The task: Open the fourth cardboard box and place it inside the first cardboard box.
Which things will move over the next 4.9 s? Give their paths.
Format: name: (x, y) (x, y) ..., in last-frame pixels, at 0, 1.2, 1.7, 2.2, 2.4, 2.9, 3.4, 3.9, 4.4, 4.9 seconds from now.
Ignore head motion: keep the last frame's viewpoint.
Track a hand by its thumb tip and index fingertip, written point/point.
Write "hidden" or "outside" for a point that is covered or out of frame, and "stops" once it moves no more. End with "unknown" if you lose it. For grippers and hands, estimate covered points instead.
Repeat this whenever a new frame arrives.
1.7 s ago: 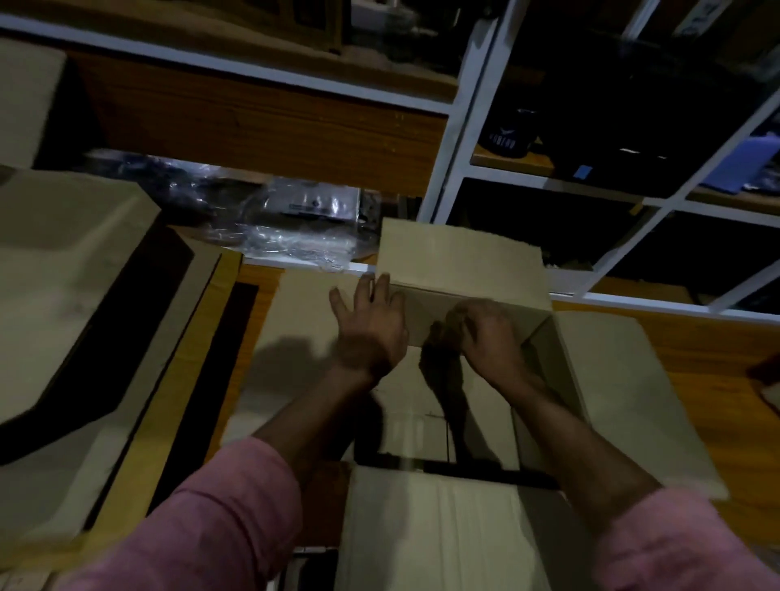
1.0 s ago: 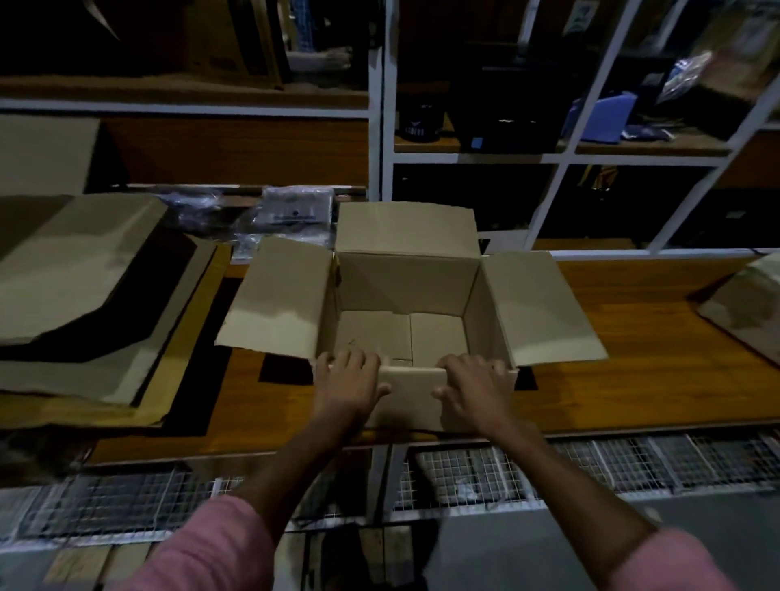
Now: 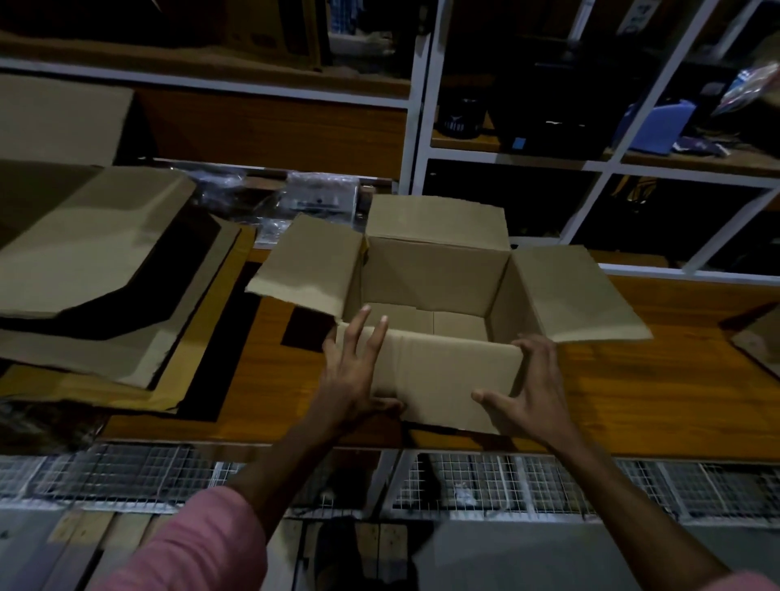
plain brown cardboard box: (433, 317) (219, 64) outside outside outside outside outside outside outside outside
left hand: (409, 410)/(382, 318) (216, 306)/(50, 69) unknown
right hand: (476, 395)/(512, 343) (366, 268)/(436, 53) outside outside outside outside outside outside outside outside

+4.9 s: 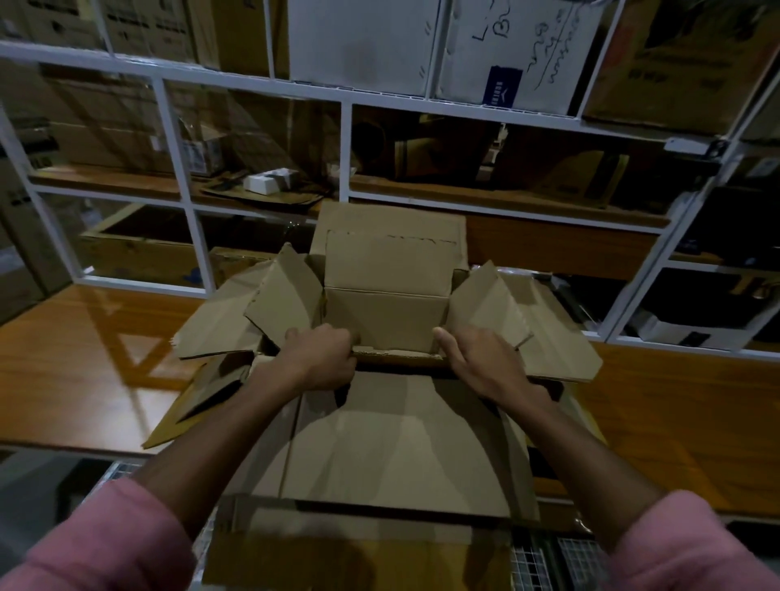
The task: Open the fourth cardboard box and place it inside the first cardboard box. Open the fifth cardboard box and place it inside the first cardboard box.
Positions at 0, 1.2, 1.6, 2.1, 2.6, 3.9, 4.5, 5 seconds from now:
left hand: (348, 354)/(351, 348) outside outside outside outside outside outside outside
right hand: (440, 328)/(446, 348) outside outside outside outside outside outside outside

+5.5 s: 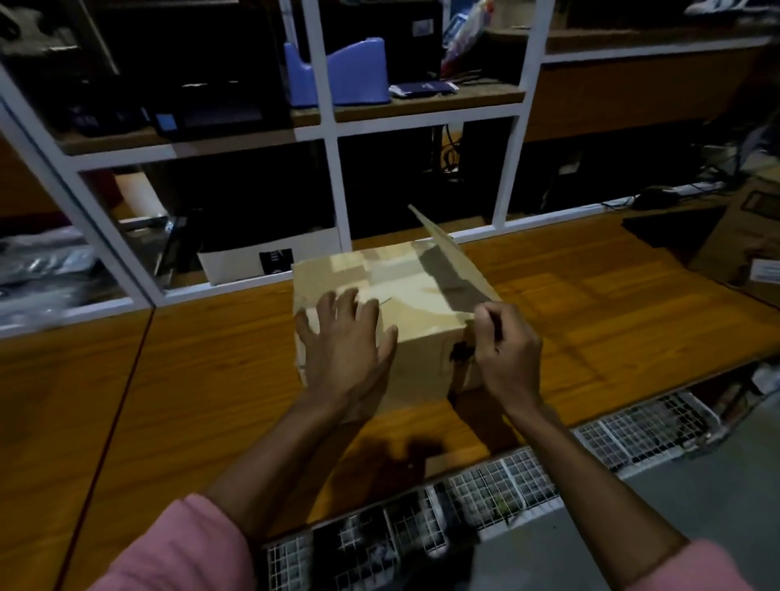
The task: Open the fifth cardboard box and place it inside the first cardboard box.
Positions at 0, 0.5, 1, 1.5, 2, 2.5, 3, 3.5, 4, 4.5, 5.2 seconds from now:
cardboard box with pale torn patches: (390, 323) (368, 333) (231, 373) outside outside outside outside outside outside outside outside
left hand: (389, 325)/(373, 303) (356, 337)/(342, 317) (213, 356)/(193, 347) outside outside outside outside outside outside outside outside
right hand: (483, 312)/(478, 313) (429, 299)/(430, 293) (292, 341)/(301, 319) outside/(29, 424) outside outside outside (31, 454)/(92, 419) (110, 398)/(131, 409) (133, 378)/(153, 373) outside

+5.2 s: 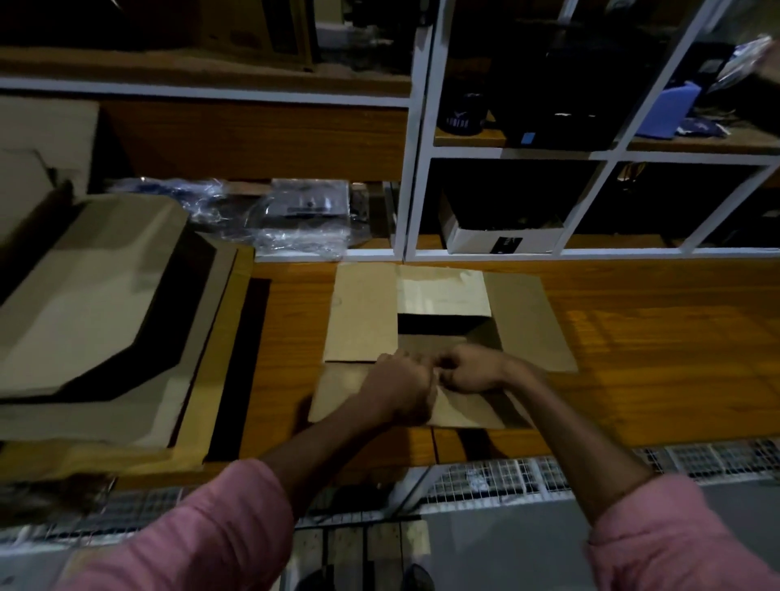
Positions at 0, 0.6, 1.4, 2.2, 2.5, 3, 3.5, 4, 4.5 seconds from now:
cardboard box with pale torn patches: (420, 341) (418, 341) (417, 352) (410, 368) (411, 358) (411, 365) (411, 348) (403, 366) (404, 372)
left hand: (429, 384)/(423, 371) (416, 360)/(399, 324) (333, 365)/(328, 361) (363, 355)/(359, 338) (370, 327)/(358, 278) (383, 326)/(360, 280) (374, 347)/(372, 349) (377, 419)/(363, 410) (365, 484)/(342, 391)
right hand: (434, 374)/(426, 377) (445, 387)/(438, 382) (437, 401)/(431, 397) (390, 350)/(401, 298) (402, 309)/(411, 270) (415, 296)/(413, 290) (408, 352)/(410, 365) (426, 431)/(423, 423) (446, 473)/(476, 420)

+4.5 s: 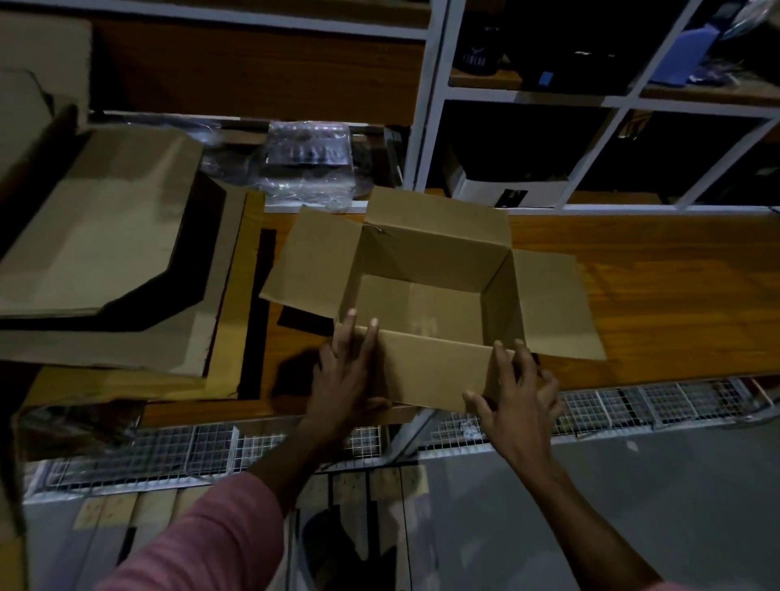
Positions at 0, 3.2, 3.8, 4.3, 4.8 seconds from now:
cardboard box with pale torn patches: (429, 305) outside outside outside outside
left hand: (392, 407)/(371, 321) outside outside outside outside
right hand: (467, 396)/(497, 349) outside outside outside outside

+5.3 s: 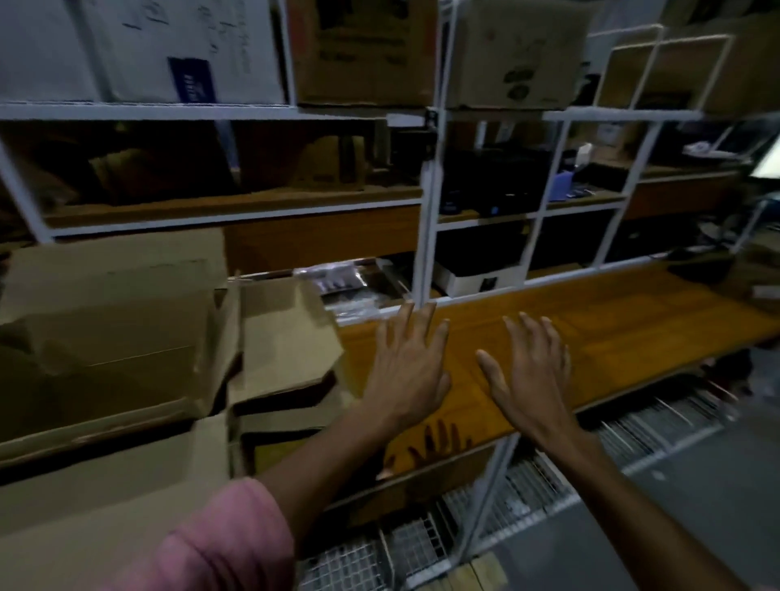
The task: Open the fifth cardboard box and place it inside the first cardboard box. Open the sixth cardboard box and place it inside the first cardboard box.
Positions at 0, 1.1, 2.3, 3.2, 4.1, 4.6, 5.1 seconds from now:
printed Aveeno cardboard box with blue tape: (758, 271) (758, 271) (758, 271) outside outside outside outside
left hand: (447, 370)/(444, 317) (704, 350)/(699, 312) outside outside outside outside (778, 292)/(746, 281)
right hand: (483, 350)/(506, 325) (762, 340)/outside outside outside outside outside outside

